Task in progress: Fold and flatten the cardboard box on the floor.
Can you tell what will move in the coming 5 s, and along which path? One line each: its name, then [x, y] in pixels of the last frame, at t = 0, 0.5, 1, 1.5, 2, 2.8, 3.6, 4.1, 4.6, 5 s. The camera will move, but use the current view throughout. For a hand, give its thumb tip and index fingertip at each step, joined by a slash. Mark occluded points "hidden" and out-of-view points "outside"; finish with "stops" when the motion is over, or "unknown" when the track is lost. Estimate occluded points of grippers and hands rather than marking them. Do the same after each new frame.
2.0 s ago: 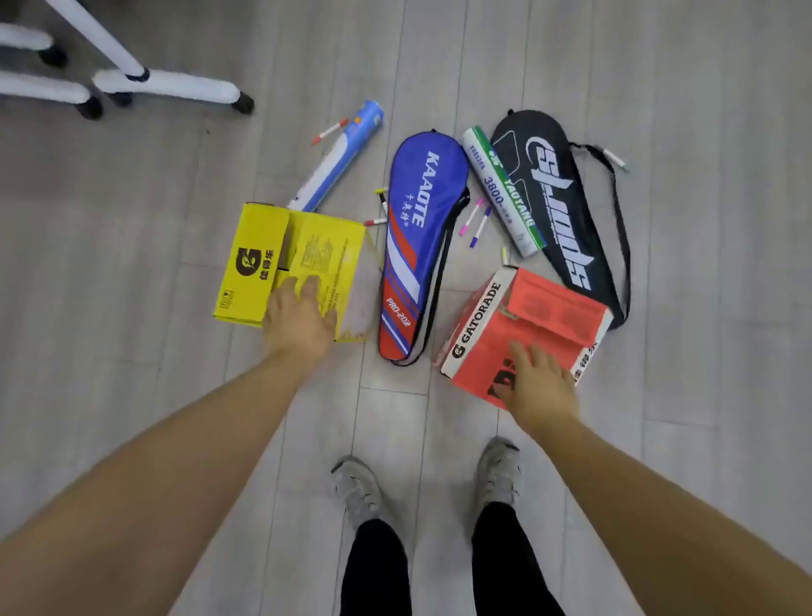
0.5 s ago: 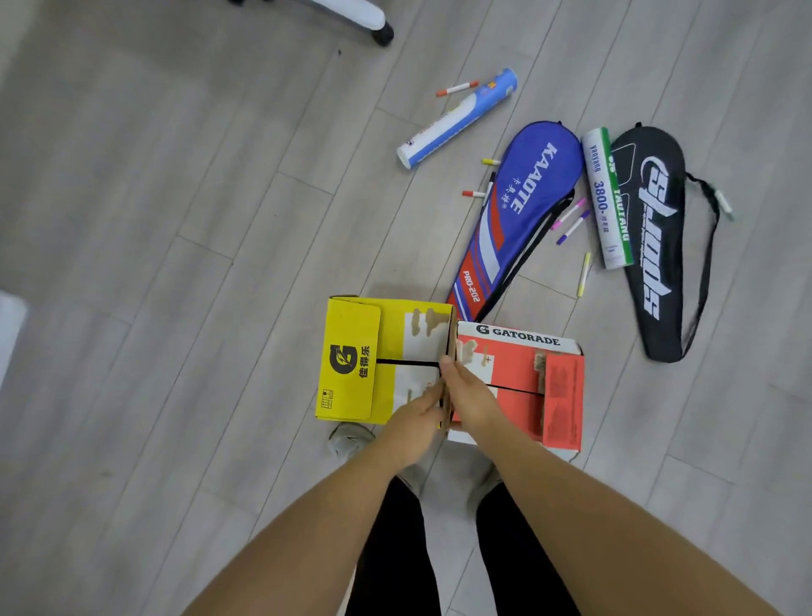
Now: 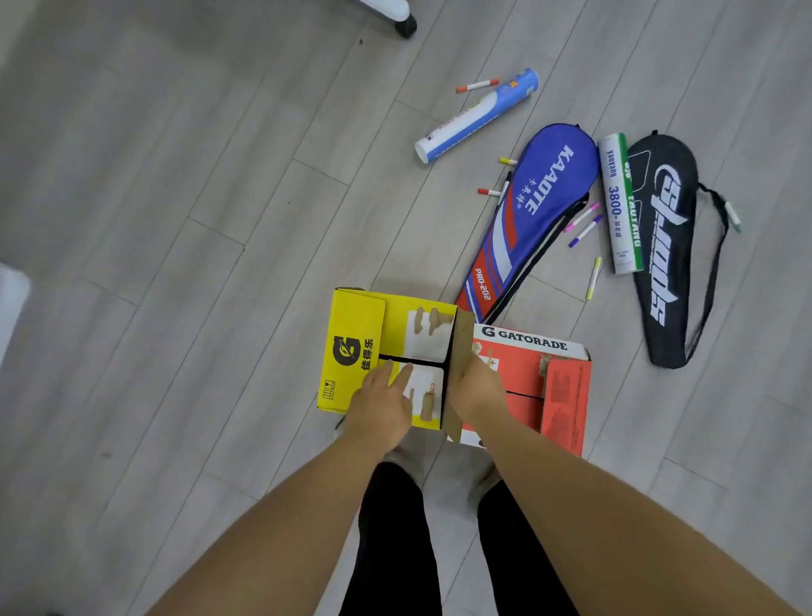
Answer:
yellow Gatorade cardboard box: [388, 358] [282, 362] [160, 295] [55, 173] outside outside outside outside outside [20, 175]
red Gatorade cardboard box: [527, 389] [443, 344] [317, 224] [209, 79] outside outside outside outside stops
left hand: [403, 393]/[405, 359] [283, 397]/[285, 356] [173, 347]/[167, 312] [74, 195]/[40, 180] outside outside outside outside outside outside
right hand: [460, 370]/[461, 356] [357, 349]/[367, 306] [221, 248]/[231, 232] [86, 98]/[95, 90] outside outside outside outside outside outside

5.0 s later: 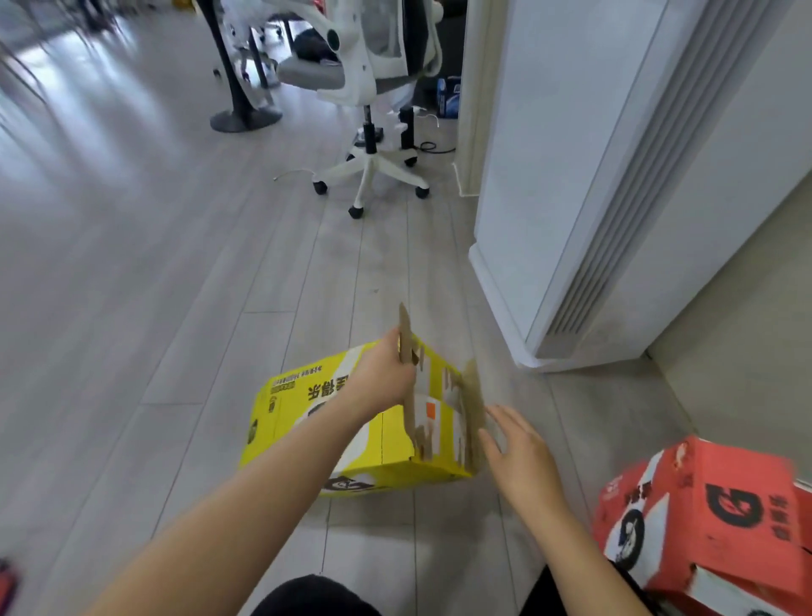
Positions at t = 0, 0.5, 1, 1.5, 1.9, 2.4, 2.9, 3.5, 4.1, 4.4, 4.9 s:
yellow Gatorade cardboard box: [362, 419] [389, 432] [378, 438] [355, 441] [363, 442] [371, 432] [378, 420] [404, 418] [429, 414] stops
left hand: [406, 363]/[423, 344] [456, 408]/[453, 384] [265, 473]/[271, 477] [249, 499]/[256, 489] [303, 468]/[316, 428] [298, 465]/[294, 464] [295, 450]/[297, 452] [376, 410]/[373, 395] [414, 403]/[400, 379] [415, 399]/[403, 377] [463, 381]/[422, 359]
right hand: [481, 436]/[486, 409] [497, 467]/[497, 444] [306, 486]/[310, 457] [280, 442]/[295, 410] [337, 446]/[349, 432] [344, 431]/[355, 420] [338, 403]/[347, 390] [399, 400]/[405, 387] [527, 411]/[530, 409] [494, 408]/[494, 386] [482, 409]/[480, 391]

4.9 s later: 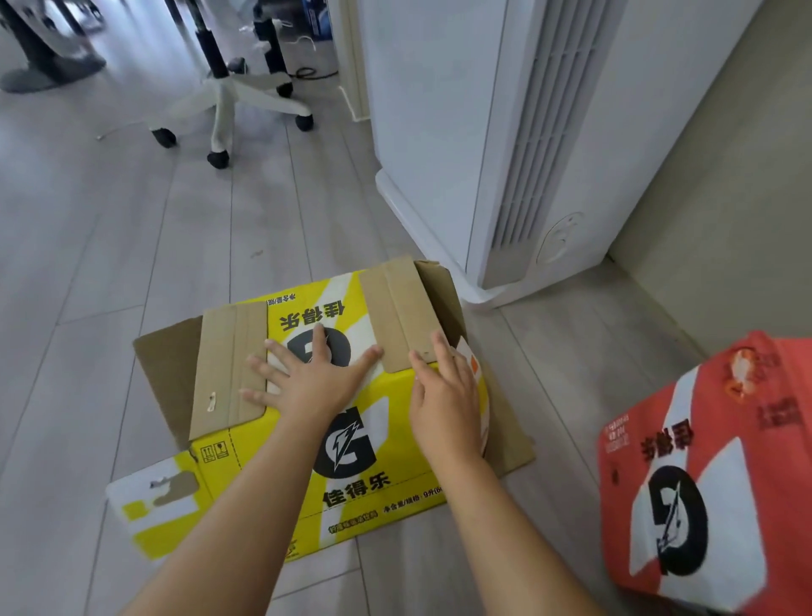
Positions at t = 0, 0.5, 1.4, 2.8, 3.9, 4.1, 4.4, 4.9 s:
yellow Gatorade cardboard box: [327, 406] [337, 406] [344, 419] [353, 524] stops
red Gatorade cardboard box: [708, 480] [708, 480] [708, 480] outside hidden hidden hidden outside
left hand: [381, 340]/[319, 323] [386, 343]/[327, 323] [378, 434]/[353, 397] [644, 399]/[617, 392] outside [793, 214]/outside [253, 371]/[153, 206] [154, 482]/[80, 376]
right hand: [420, 376]/[412, 350] [438, 395]/[435, 323] [411, 465]/[410, 416] outside/[799, 357] unknown

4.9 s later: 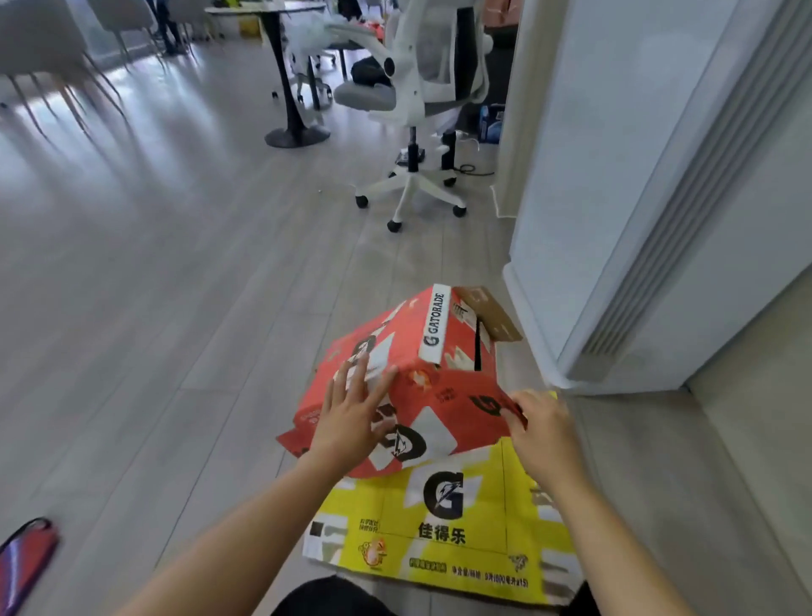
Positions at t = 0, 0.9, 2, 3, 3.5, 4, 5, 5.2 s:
red Gatorade cardboard box: [406, 381] [444, 407] [457, 430] [450, 447] [453, 441] [459, 432] [440, 427] [440, 431]
left hand: [394, 419]/[390, 367] [387, 420]/[381, 396] [339, 489]/[353, 491] [338, 470]/[326, 459] [353, 473]/[360, 461] [391, 527]/[374, 472] [362, 481]/[352, 476] [352, 482]/[351, 474]
right hand: [505, 413]/[500, 407] [432, 438]/[431, 419] [343, 479]/[347, 430] [341, 506]/[356, 444] [360, 473]/[379, 454] [405, 455]/[412, 441] [396, 470]/[396, 446] [395, 506]/[401, 469]

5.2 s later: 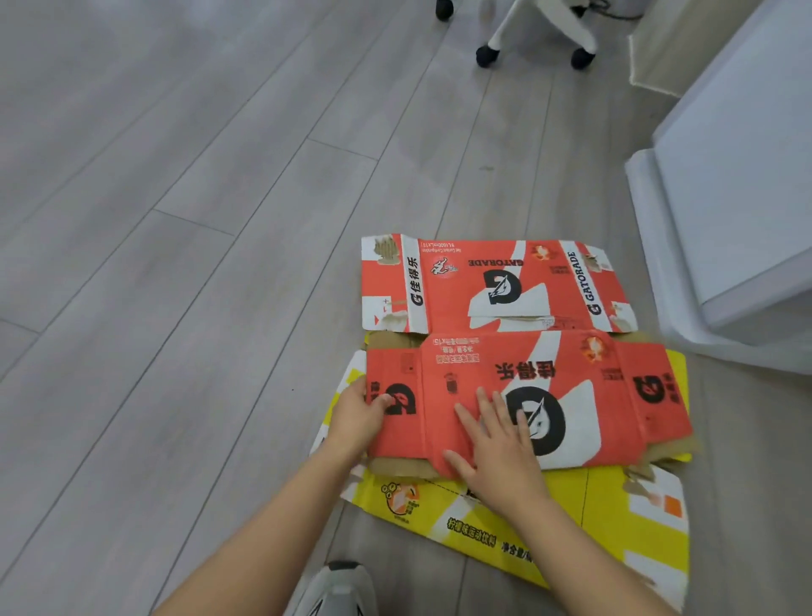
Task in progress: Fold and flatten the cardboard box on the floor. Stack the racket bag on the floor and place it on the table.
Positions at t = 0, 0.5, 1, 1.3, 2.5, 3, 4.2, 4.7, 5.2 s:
yellow Gatorade cardboard box: [488, 514] [488, 514] [488, 514] [488, 514] [717, 493] [715, 495] [623, 447] stops
red Gatorade cardboard box: [510, 356] [480, 400] [517, 428] [480, 461] [744, 497] [761, 500] [730, 488] stops
left hand: [387, 398]/[386, 386] [320, 384]/[330, 373] [333, 370]/[347, 351] [323, 395]/[321, 379] [603, 489]/[581, 462] [619, 491]/[572, 461] unknown
right hand: [447, 447]/[460, 398] [415, 546]/[420, 467] [519, 554]/[482, 499] outside/[423, 544] [692, 569]/[714, 552] [709, 570]/[730, 551] unknown

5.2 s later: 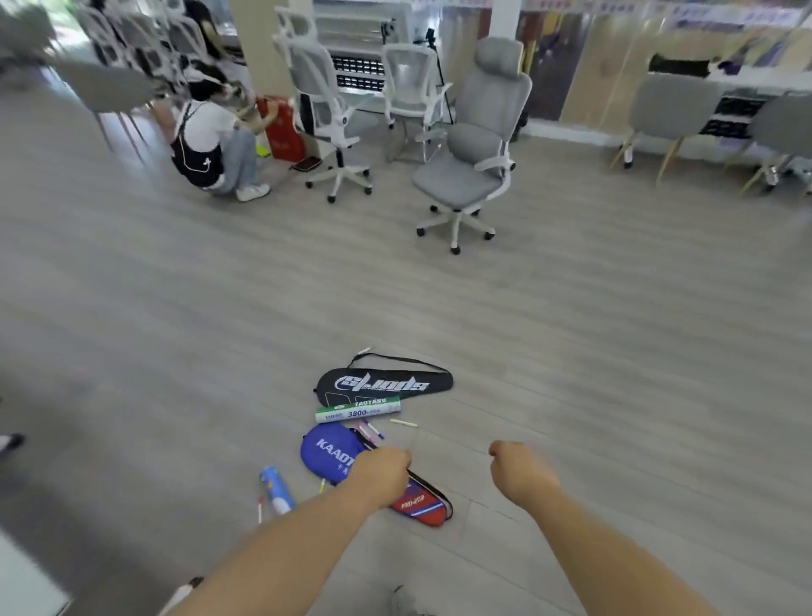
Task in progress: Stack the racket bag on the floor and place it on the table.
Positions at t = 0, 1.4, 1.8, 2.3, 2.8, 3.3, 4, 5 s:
black racket bag: [383, 384] [383, 384] [383, 384] [383, 384] [383, 384] [383, 384] [374, 381] [393, 361]
left hand: [395, 468]/[401, 465] [395, 277]/[394, 284] [370, 277]/[371, 285] [417, 274]/[417, 282] [427, 320]/[425, 326] [416, 375]/[416, 387] [416, 382]/[411, 389] [422, 368]/[415, 371]
right hand: [504, 461]/[493, 454] [436, 234]/[428, 243] [381, 235]/[380, 244] [388, 241]/[389, 250] [387, 295]/[390, 304] [391, 361]/[390, 369] [395, 372]/[392, 384] [376, 347]/[376, 359]

